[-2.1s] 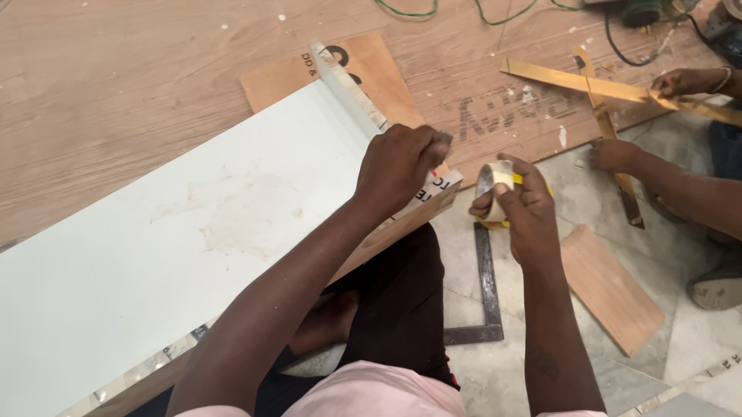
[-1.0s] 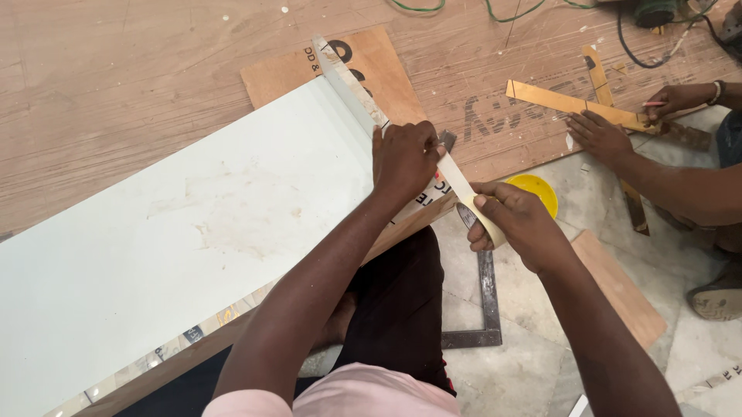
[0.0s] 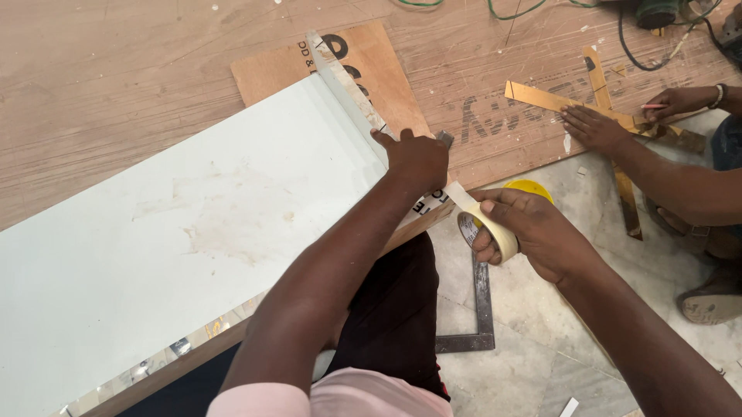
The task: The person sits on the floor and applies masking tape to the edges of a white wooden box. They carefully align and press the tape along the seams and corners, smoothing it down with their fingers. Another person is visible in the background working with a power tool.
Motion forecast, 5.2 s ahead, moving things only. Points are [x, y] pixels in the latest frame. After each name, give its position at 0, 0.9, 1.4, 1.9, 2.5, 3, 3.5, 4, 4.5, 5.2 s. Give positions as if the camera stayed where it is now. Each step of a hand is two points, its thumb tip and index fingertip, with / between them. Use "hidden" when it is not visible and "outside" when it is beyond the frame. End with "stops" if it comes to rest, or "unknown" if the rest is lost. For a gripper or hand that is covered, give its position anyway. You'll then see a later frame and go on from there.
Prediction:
roll of cream masking tape: [488, 233] [502, 221] [504, 216] [480, 218] [485, 224] [483, 234] [480, 242] [459, 241] [449, 238] [450, 245]
left hand: [433, 178]/[443, 147] [436, 184]/[453, 181] [446, 165]/[440, 168] [426, 169]/[424, 171] [446, 189]/[447, 182] [440, 202]/[447, 179] [440, 201]/[445, 179] [437, 201]/[445, 174] [450, 204]/[443, 180] [448, 202]/[447, 176]
right hand: [487, 203]/[467, 201] [500, 195]/[482, 194] [502, 188]/[482, 185] [479, 187]/[464, 185] [483, 196]/[469, 192] [472, 206]/[467, 209] [469, 211]/[468, 223] [459, 211]/[455, 224] [453, 206]/[448, 219] [451, 205]/[443, 214]

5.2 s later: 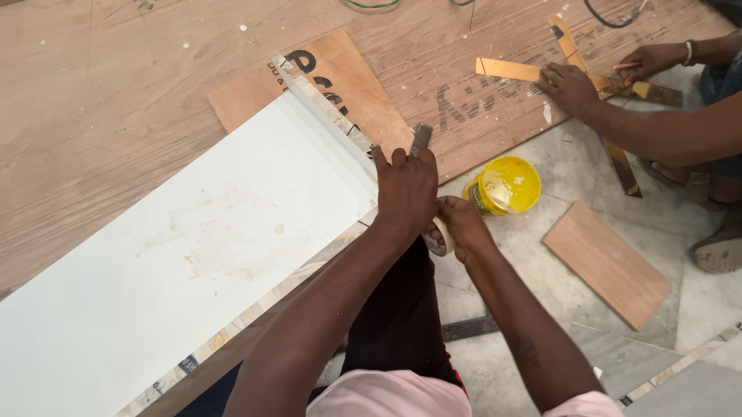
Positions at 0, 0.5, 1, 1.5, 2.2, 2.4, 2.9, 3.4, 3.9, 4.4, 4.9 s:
roll of cream masking tape: [437, 236] [445, 238] [440, 192] [444, 191] [449, 200] [470, 181] [459, 183] [461, 180] [475, 196] [470, 205] [468, 209]
left hand: [425, 194]/[420, 169] [417, 198]/[419, 176] [435, 166]/[415, 188] [434, 163]/[401, 193] [422, 174]/[418, 170] [430, 178]/[421, 182] [434, 169]/[417, 181] [434, 166]/[420, 161] [398, 199]/[385, 209] [341, 251]/[335, 253] [391, 201]/[385, 201]
right hand: [432, 197]/[426, 207] [461, 214]/[460, 214] [422, 191]/[447, 177] [432, 189]/[448, 179] [437, 202]/[456, 183] [455, 194]/[475, 172] [446, 194]/[464, 170] [454, 183]/[466, 162] [476, 188]/[482, 175] [469, 198]/[478, 184] [471, 204]/[479, 191]

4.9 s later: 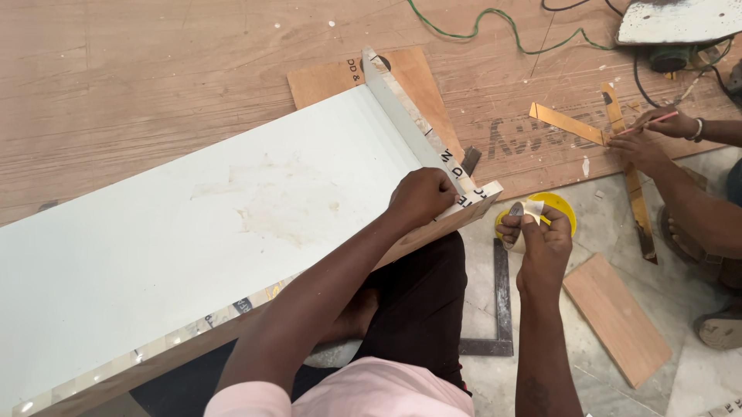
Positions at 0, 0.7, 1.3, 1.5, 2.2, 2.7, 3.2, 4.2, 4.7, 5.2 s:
roll of cream masking tape: [523, 222] [526, 227] [493, 249] [482, 250] [471, 256] [475, 249] [487, 261] [479, 255] [465, 251] [461, 247]
left hand: [454, 200]/[446, 199] [344, 247]/[332, 249] [455, 207]/[438, 205] [468, 201]/[443, 205] [474, 254]/[462, 231] [467, 214]/[452, 217] [452, 176]/[439, 185] [444, 176]/[436, 185] [448, 199]/[433, 206] [443, 211]/[441, 214]
right hand: [528, 218]/[536, 208] [529, 220]/[537, 211] [496, 244]/[502, 227] [486, 246]/[490, 232] [460, 271]/[473, 237] [469, 251]/[488, 214] [487, 239]/[474, 231] [482, 234]/[471, 228] [461, 219]/[459, 232] [458, 219]/[455, 230]

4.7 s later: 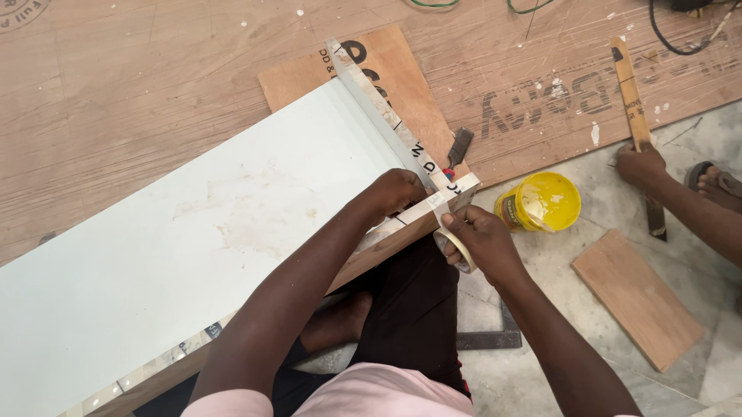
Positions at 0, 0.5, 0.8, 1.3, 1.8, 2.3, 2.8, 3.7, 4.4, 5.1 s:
roll of cream masking tape: [454, 249] [451, 244] [451, 246] [454, 247] [459, 248] [426, 249] [482, 227] [436, 269] [429, 273] [440, 278]
left hand: [435, 192]/[420, 200] [431, 204]/[432, 207] [439, 179]/[428, 197] [445, 210]/[427, 194] [440, 204]/[435, 189] [434, 207]/[429, 189] [448, 214]/[417, 206] [420, 261]/[409, 230] [393, 190]/[379, 196] [404, 189]/[396, 196]
right hand: [447, 215]/[447, 228] [444, 215]/[444, 226] [445, 217]/[442, 225] [452, 220]/[449, 228] [455, 214]/[450, 220] [441, 220]/[438, 226] [445, 214]/[496, 209] [446, 267]/[441, 241] [429, 261]/[432, 241] [435, 241]/[435, 251]

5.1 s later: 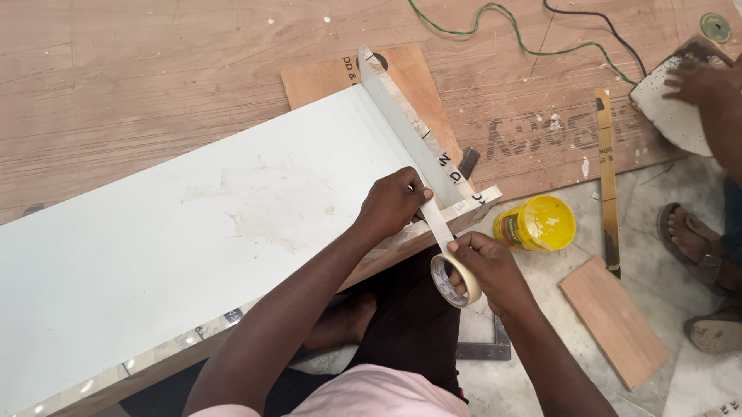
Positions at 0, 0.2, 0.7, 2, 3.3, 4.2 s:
roll of cream masking tape: [454, 279] [457, 279] [453, 277] [437, 270] [436, 270] [484, 223]
left hand: [429, 192]/[419, 198] [429, 192]/[419, 198] [425, 190]/[416, 197] [417, 228]/[411, 229] [438, 226]/[436, 211] [447, 223]/[423, 195]
right hand: [453, 244]/[450, 254] [452, 243]/[450, 254] [450, 243]/[446, 252] [438, 241]/[434, 250] [446, 233]/[435, 239] [462, 214]/[493, 205]

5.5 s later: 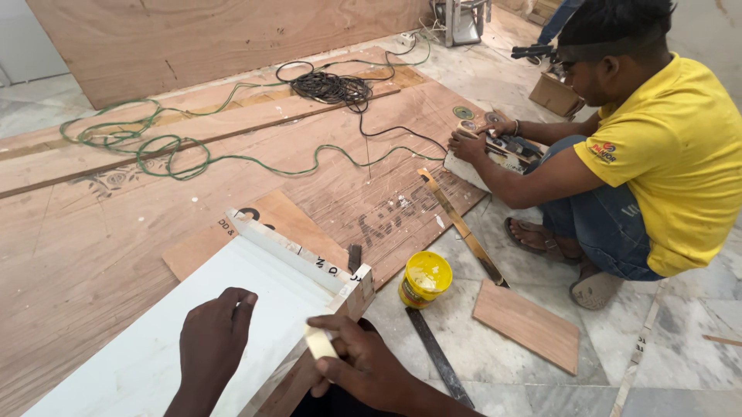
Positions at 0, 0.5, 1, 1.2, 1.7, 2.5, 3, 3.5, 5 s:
roll of cream masking tape: [321, 346] [307, 348] [319, 331] [334, 377] [342, 381] [348, 388] [341, 385] [340, 382] [330, 397]
left hand: [252, 302]/[248, 304] [303, 328]/[301, 326] [306, 305]/[294, 308] [289, 308]/[276, 317] [294, 314]/[286, 326] [294, 321]/[287, 334] [313, 330]/[303, 344] [309, 323]/[307, 339] [320, 349]/[309, 334]
right hand: [323, 361]/[313, 324] [298, 355]/[290, 316] [324, 338]/[320, 306] [328, 360]/[324, 341] [332, 359]/[324, 358] [333, 360]/[329, 366] [326, 355]/[331, 366] [325, 353]/[329, 363] [333, 364]/[332, 369]

